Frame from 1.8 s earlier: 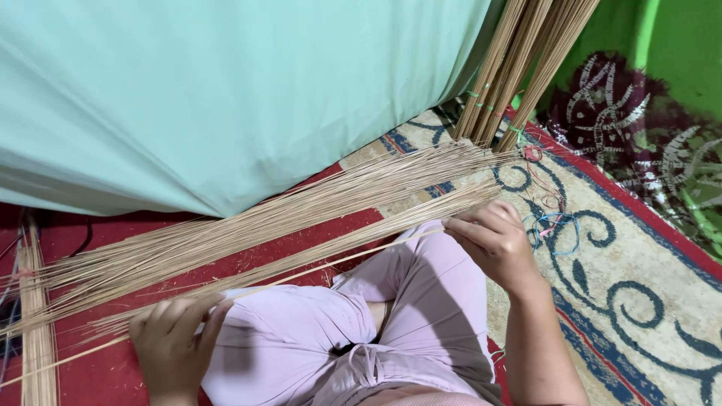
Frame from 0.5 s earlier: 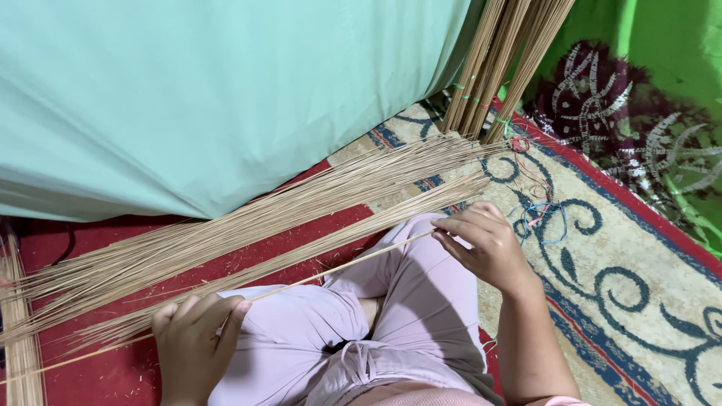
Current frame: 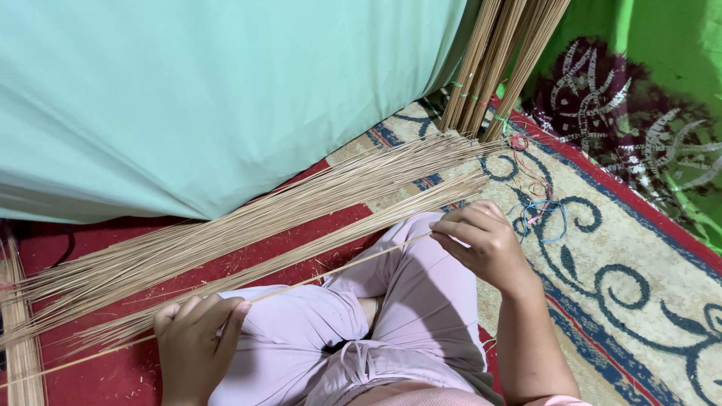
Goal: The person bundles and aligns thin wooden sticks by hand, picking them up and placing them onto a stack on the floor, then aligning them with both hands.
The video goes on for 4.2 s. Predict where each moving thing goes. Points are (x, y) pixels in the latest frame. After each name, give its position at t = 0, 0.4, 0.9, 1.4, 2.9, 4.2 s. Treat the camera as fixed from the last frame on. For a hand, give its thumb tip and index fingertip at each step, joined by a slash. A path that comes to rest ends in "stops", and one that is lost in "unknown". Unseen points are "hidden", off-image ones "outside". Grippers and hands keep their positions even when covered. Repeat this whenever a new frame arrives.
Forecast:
single thin wooden stick: (220, 311) (202, 324) (226, 300) (257, 300) (387, 261) (271, 285)
left hand: (244, 305)/(241, 315) (269, 301)/(268, 307) (296, 282)/(295, 279) (307, 284)/(303, 293) (334, 282)/(326, 289) (273, 301)/(269, 286)
right hand: (435, 237)/(434, 228) (417, 247)/(413, 238) (387, 253)/(381, 248) (380, 266)/(374, 257) (348, 279)/(338, 274) (368, 242)/(351, 238)

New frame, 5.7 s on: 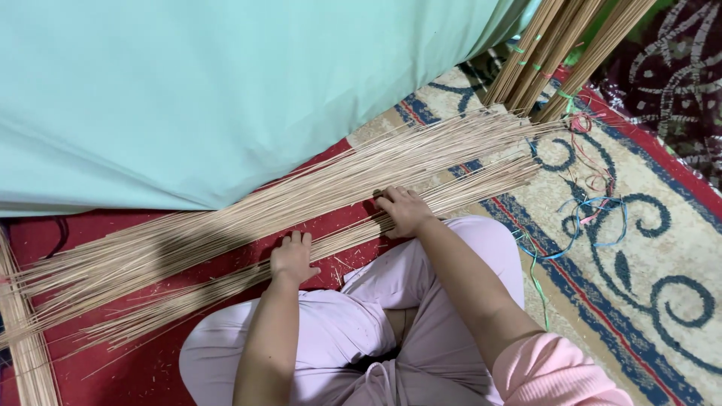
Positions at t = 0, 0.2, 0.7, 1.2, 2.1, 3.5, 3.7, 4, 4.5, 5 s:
single thin wooden stick: hidden hidden hidden hidden hidden (275, 282) (312, 281) (303, 287) (165, 297) (176, 359)
left hand: (318, 272)/(305, 242) (315, 264)/(308, 245) (327, 264)/(307, 249) (294, 226)/(290, 218) (298, 220)/(294, 217) (195, 323)/(192, 318) (227, 308)/(224, 311) (246, 310)/(245, 302) (237, 306)/(249, 285) (321, 304)/(321, 306)
right hand: (390, 236)/(381, 206) (395, 234)/(382, 211) (385, 239)/(389, 220) (391, 189)/(388, 182) (379, 184)/(384, 185) (545, 183)/(538, 180) unknown

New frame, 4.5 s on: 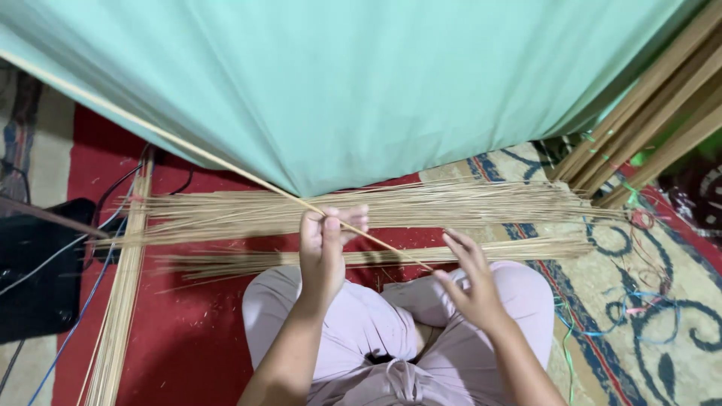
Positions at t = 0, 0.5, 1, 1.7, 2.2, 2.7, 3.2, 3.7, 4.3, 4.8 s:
single thin wooden stick: (288, 196) (269, 249) (289, 214) (275, 258) (274, 263) (286, 262) (281, 261) (285, 261) (285, 261) (279, 272)
left hand: (327, 219)/(336, 213) (377, 247)/(375, 252) (363, 253)/(356, 246) (388, 262)/(357, 265) (377, 263)/(358, 272) (372, 267)/(359, 281) (371, 266)/(368, 275) (352, 269)/(364, 272) (357, 269)/(365, 272) (405, 272)/(398, 271)
right hand: (442, 270)/(449, 236) (479, 260)/(474, 253) (535, 255)/(523, 245) (548, 258)/(541, 252) (534, 262)/(532, 254) (527, 263)/(527, 260) (529, 263)/(529, 259) (528, 262)/(524, 261) (523, 262)/(518, 261) (488, 267)/(486, 262)

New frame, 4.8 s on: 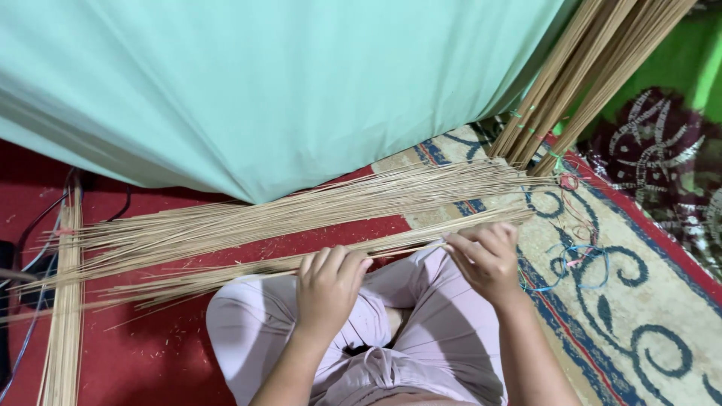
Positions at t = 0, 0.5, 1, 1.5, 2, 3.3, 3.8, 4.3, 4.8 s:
single thin wooden stick: (243, 281) (259, 272) (286, 277) (321, 260) (348, 257) (370, 261) (383, 258) (393, 261) (390, 263)
left hand: (370, 260)/(363, 260) (334, 258)/(341, 247) (361, 269)/(366, 261) (360, 258)/(362, 253) (369, 258)/(365, 253) (368, 267)/(361, 264) (360, 266)/(358, 259) (353, 266)/(349, 272) (344, 270)/(356, 273)
right hand: (446, 243)/(443, 238) (459, 237)/(459, 230) (415, 255)/(397, 249) (442, 246)/(431, 240) (452, 247)/(447, 241) (456, 249)/(446, 246) (462, 248)/(452, 247) (463, 256)/(454, 253) (464, 257)/(457, 256)

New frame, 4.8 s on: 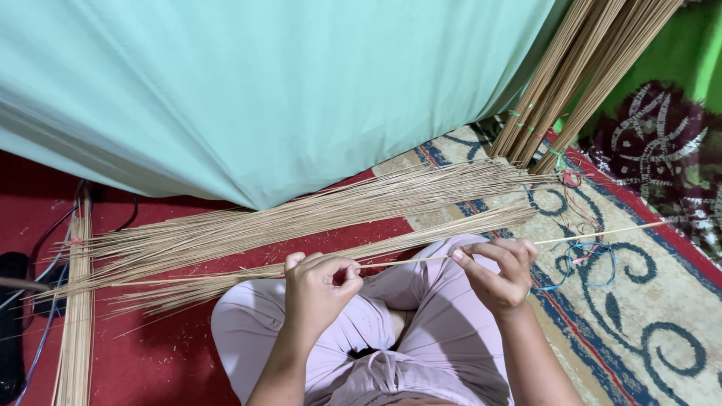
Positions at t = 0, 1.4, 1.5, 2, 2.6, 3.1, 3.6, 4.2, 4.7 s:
single thin wooden stick: (389, 264) (321, 278) (316, 276) (297, 279) (344, 270) (355, 269) (367, 268) (360, 271) (360, 269)
left hand: (345, 271)/(356, 275) (387, 269)/(380, 266) (374, 268)/(368, 265) (301, 270)/(301, 270) (364, 268)/(350, 271) (367, 270)/(354, 271) (362, 275)/(347, 286) stops
right hand: (462, 255)/(455, 255) (427, 255)/(425, 253) (440, 251)/(436, 247) (506, 239)/(503, 234) (444, 254)/(436, 257) stops

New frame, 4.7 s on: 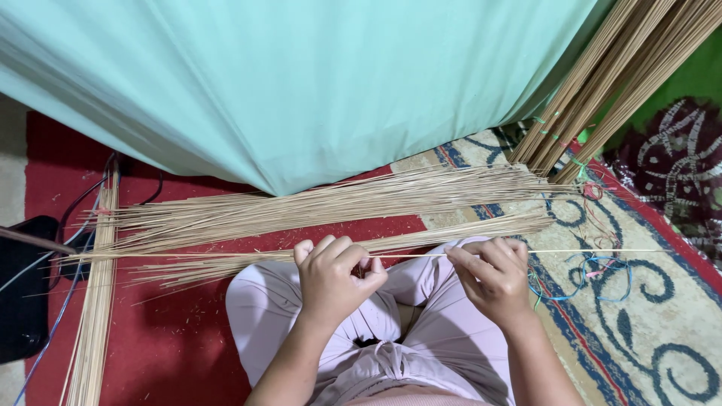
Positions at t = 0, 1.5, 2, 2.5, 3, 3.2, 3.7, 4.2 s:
single thin wooden stick: (375, 256) (438, 241) (338, 232) hidden hidden hidden hidden hidden
left hand: (372, 265)/(364, 269) (286, 254)/(272, 259) (323, 238)/(317, 244) (342, 268)/(339, 243) (341, 261)/(342, 253) (341, 257)/(343, 252) (339, 260)/(341, 256) (339, 263)/(340, 253)
right hand: (456, 252)/(449, 254) (489, 244)/(485, 240) (427, 224)/(426, 222) (427, 247)/(425, 231) (423, 246)/(417, 228) (372, 297)/(359, 273) (403, 257)/(396, 244) (417, 233)/(417, 220)

